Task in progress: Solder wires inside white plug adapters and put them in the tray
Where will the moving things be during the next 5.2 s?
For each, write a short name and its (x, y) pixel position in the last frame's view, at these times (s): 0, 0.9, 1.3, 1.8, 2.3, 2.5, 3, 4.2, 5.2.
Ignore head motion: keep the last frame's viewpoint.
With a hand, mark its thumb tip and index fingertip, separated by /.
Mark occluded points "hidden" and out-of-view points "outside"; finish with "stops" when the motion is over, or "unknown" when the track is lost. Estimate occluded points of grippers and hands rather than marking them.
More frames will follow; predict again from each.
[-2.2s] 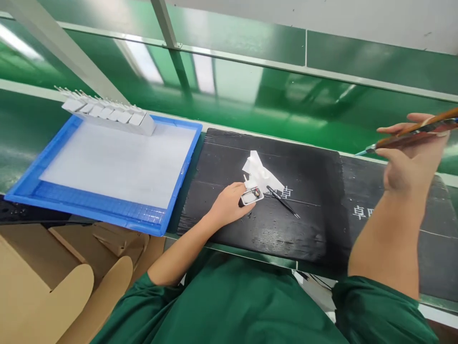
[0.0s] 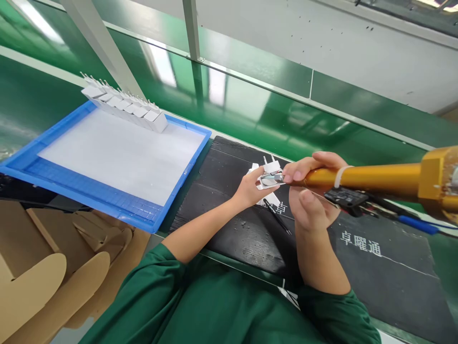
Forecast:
white plug adapter: (270, 177) (253, 167) (245, 163) (238, 164) (241, 168) (240, 169) (241, 168) (233, 161) (212, 150)
gold hanging dispenser tool: (394, 182) (412, 148) (410, 145) (415, 143) (418, 142) (416, 143) (415, 141) (428, 131) (407, 124)
left hand: (279, 187)/(276, 171) (260, 175)/(253, 169) (253, 174)/(248, 168) (246, 166)/(244, 159) (246, 166)/(249, 155) (249, 172)/(247, 165) (248, 172)/(246, 165) (234, 148)/(238, 152) (223, 151)/(211, 142)
right hand: (299, 193)/(311, 157) (335, 171)/(339, 147) (335, 166)/(347, 143) (334, 166)/(345, 143) (336, 168)/(346, 143) (336, 167)/(347, 142) (334, 168)/(344, 144) (340, 165)/(337, 143) (331, 164)/(333, 144)

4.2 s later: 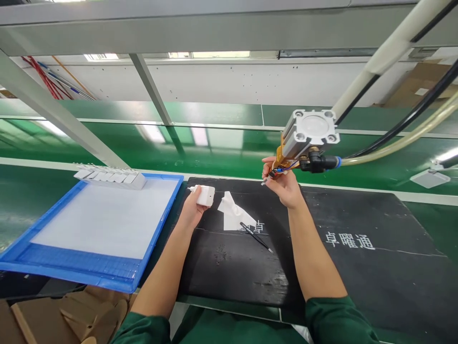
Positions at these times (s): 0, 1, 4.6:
white plug adapter: (205, 196) (188, 192) (185, 197)
gold hanging dispenser tool: (297, 143) (291, 140) (290, 196)
left hand: (200, 186)/(205, 188) (195, 190)/(184, 186) outside/(72, 343)
right hand: (264, 179)/(263, 163) (266, 179)/(265, 163) (282, 195)/(279, 194)

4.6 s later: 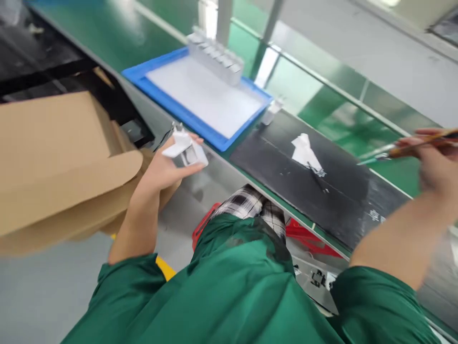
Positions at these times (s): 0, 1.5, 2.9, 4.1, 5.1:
white plug adapter: hidden (324, 147) (337, 123) (335, 128) (342, 108)
gold hanging dispenser tool: (426, 141) outside hidden outside outside
left hand: (209, 165)/(202, 141) (302, 172)/(303, 160) (317, 151)/(315, 146) (320, 154)/(316, 149) (321, 140)/(319, 134)
right hand: (404, 143)/(422, 132) (415, 103)/(426, 97) unknown

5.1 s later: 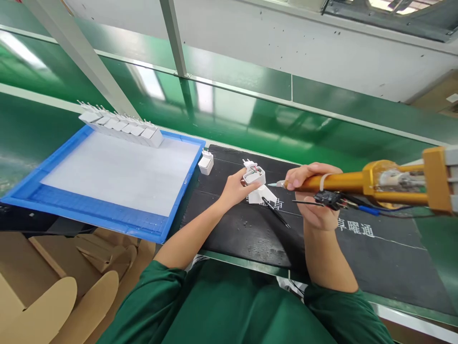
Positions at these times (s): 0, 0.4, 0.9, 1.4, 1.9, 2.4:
white plug adapter: (254, 176) (250, 174) (241, 175) (235, 172) (238, 175) (238, 175)
gold hanging dispenser tool: (376, 182) (399, 165) (407, 174) (399, 173) stops
left hand: (260, 185)/(258, 174) (255, 181)/(253, 174) (242, 182)/(242, 177) (239, 171)/(240, 164) (241, 173)/(245, 164) (243, 177)/(242, 170)
right hand: (306, 198)/(314, 168) (342, 179)/(364, 161) (361, 186)/(375, 180) (354, 187)/(371, 182) (351, 189)/(366, 180) (350, 189)/(365, 180)

